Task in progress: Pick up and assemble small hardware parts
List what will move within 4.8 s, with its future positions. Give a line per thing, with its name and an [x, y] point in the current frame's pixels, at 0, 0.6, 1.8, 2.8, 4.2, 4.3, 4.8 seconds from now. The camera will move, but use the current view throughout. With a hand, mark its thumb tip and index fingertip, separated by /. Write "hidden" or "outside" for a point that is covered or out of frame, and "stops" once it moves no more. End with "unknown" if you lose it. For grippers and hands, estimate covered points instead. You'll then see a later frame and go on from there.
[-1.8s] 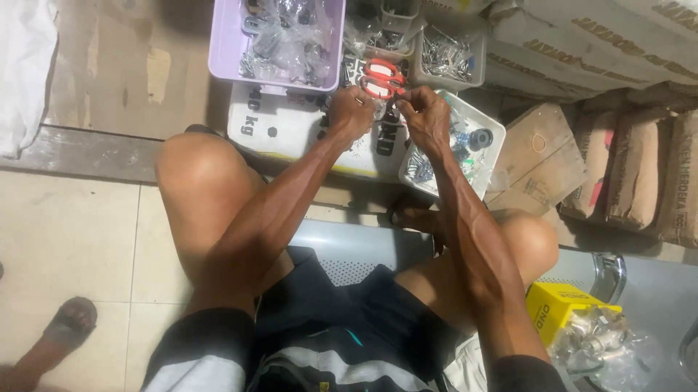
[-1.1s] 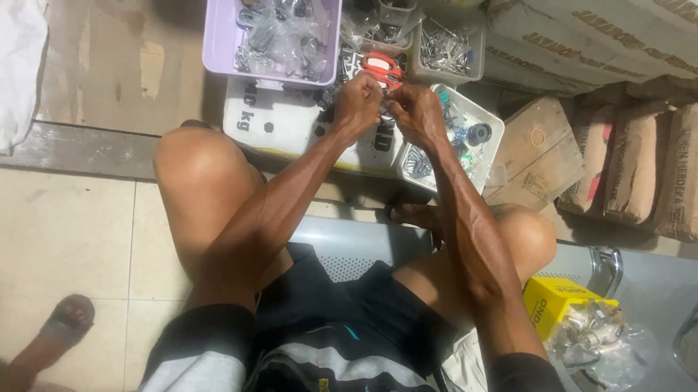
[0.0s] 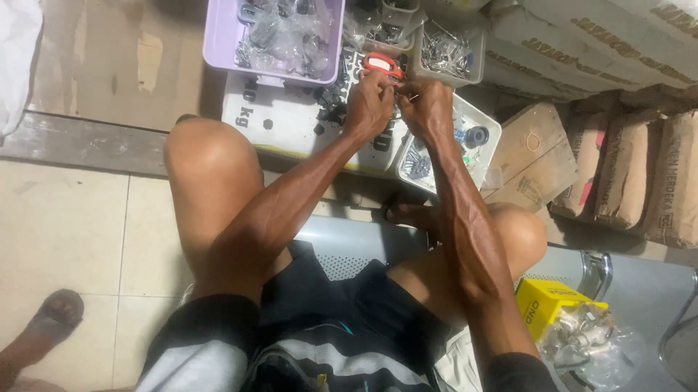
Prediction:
small clear plastic bag: [397, 93] [407, 92] [451, 93] [409, 96] [387, 98] [387, 99] [396, 97]
left hand: [387, 86]/[389, 92] [398, 73]/[391, 78] [377, 111]/[377, 119] [400, 96]/[403, 98] [371, 74]/[376, 92] [376, 77]/[381, 92] [375, 85]/[386, 93]
right hand: [404, 98]/[396, 91] [412, 89]/[413, 92] [465, 105]/[462, 115] [422, 115]/[417, 116] [386, 131]/[388, 135] [385, 129]/[390, 133] [402, 116]/[405, 121]

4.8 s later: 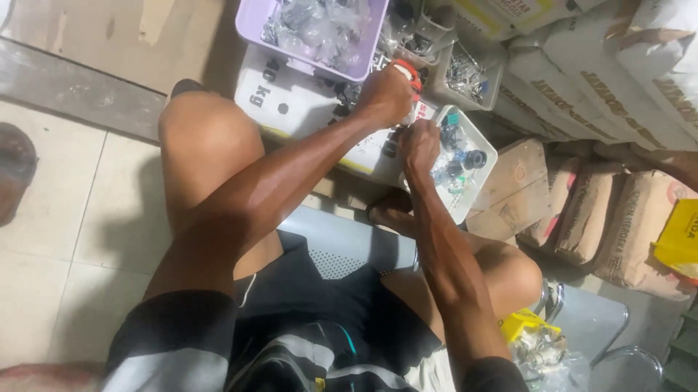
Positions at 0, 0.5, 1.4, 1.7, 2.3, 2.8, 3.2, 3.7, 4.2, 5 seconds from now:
left hand: [397, 94]/[406, 104] [391, 96]/[394, 103] [411, 101]/[418, 105] [421, 97]/[420, 106] [408, 99]/[425, 72] [414, 95]/[417, 96] [383, 88]/[390, 99] [397, 99]/[394, 105] [407, 103]/[409, 109] [393, 99]/[392, 104]
right hand: [411, 128]/[413, 133] [413, 131]/[409, 136] [423, 114]/[420, 115] [428, 113]/[425, 107] [426, 110]/[430, 125] [433, 106]/[435, 112] [402, 126]/[410, 122] [402, 125]/[402, 131] [420, 113]/[422, 112] [395, 122]/[390, 135]

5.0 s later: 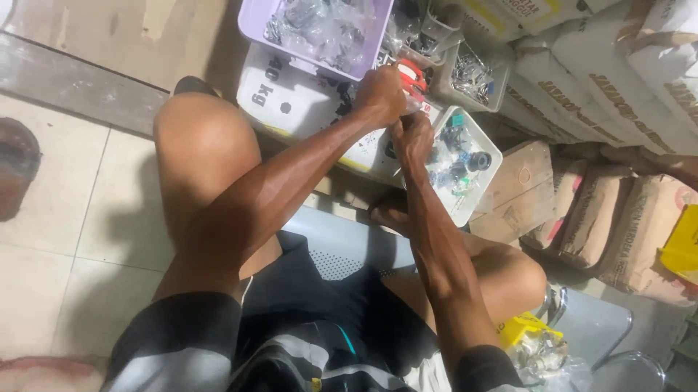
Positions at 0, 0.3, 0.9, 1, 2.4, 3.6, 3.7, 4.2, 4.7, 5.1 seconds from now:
small clear plastic bag: [411, 103] [403, 110] [417, 108] [420, 109] [445, 106] [452, 122] [451, 125] [444, 112] [438, 106] [441, 107]
left hand: [397, 96]/[396, 101] [385, 95]/[389, 99] [409, 101]/[408, 110] [413, 103]/[411, 110] [447, 88]/[448, 93] [395, 100]/[394, 101] [390, 100]/[392, 103] [446, 77]/[447, 83] [423, 89]/[419, 104] [423, 103]/[436, 107]
right hand: [399, 119]/[394, 132] [407, 125]/[409, 128] [418, 113]/[420, 115] [418, 121]/[419, 119] [472, 107]/[464, 112] [475, 127]/[464, 127] [472, 128]/[464, 129] [461, 117]/[456, 123] [450, 116]/[447, 120] [449, 112]/[444, 120]

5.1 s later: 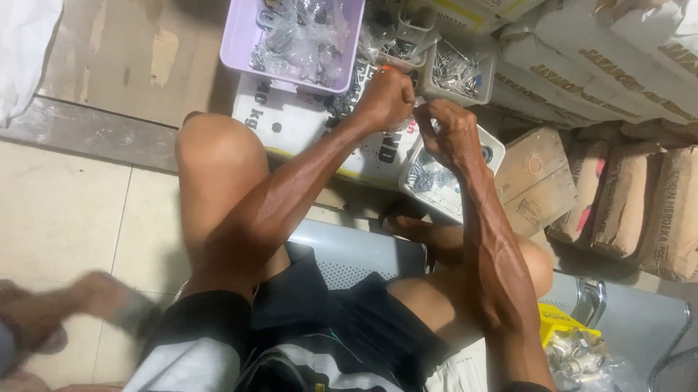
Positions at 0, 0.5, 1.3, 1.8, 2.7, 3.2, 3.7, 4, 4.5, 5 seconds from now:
small clear plastic bag: [418, 109] [417, 111] [397, 100] [393, 97] [388, 108] [401, 107] [405, 112] [409, 102] [405, 94] [407, 97]
left hand: [402, 107]/[414, 110] [421, 105]/[419, 105] [375, 86]/[384, 92] [382, 94]/[388, 96] [379, 101]/[384, 101] [394, 102]/[398, 103] [397, 104]/[398, 117] [403, 97]/[401, 103] [405, 83]/[404, 87] [403, 90]/[403, 94]
right hand: [424, 112]/[421, 121] [429, 114]/[424, 118] [422, 88]/[417, 81] [392, 111]/[406, 125] [407, 117]/[407, 116] [409, 110]/[410, 105] [412, 110]/[406, 110] [410, 99]/[410, 106] [416, 113]/[420, 125] [434, 85]/[431, 86]

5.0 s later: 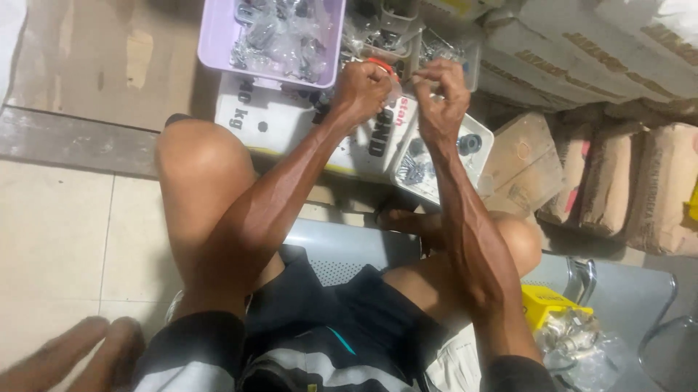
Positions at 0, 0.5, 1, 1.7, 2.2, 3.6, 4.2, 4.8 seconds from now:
small clear plastic bag: [394, 90] [409, 93] [430, 102] [414, 104] [404, 105] [408, 100] [393, 106] [383, 94]
left hand: [389, 84]/[390, 87] [405, 71]/[402, 80] [363, 105]/[357, 103] [404, 78]/[402, 79] [406, 94]/[403, 92] [392, 86]/[399, 96] [393, 98]/[391, 97] [367, 86]/[376, 94]
right hand: [421, 77]/[417, 79] [436, 99]/[426, 110] [456, 106]/[446, 112] [438, 104]/[431, 120] [423, 103]/[416, 113] [427, 99]/[421, 108] [411, 104]/[399, 109] [388, 111]/[391, 119]

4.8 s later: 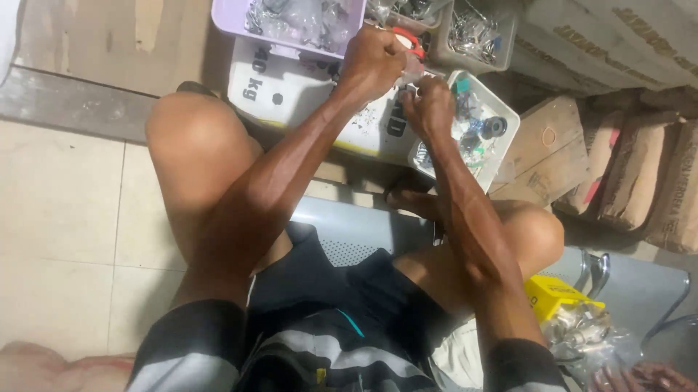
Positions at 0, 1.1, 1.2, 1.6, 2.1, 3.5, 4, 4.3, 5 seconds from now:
small clear plastic bag: [411, 70] [412, 87] [412, 83] [414, 80] [419, 74] [406, 72] [424, 73] [424, 77] [470, 87]
left hand: [395, 61]/[404, 70] [402, 76]/[400, 84] [403, 75]/[407, 86] [407, 72]/[411, 79] [410, 75]/[412, 78] [416, 59]/[396, 75] [417, 66]/[416, 70] [426, 55]/[425, 56] [407, 87]/[388, 95]
right hand: [412, 89]/[415, 98] [427, 73]/[424, 75] [420, 78]/[419, 78] [415, 84]/[411, 81] [432, 78]/[427, 83] [425, 62]/[422, 60] [427, 79]/[427, 77] [427, 87]/[427, 79] [480, 85]/[490, 97]

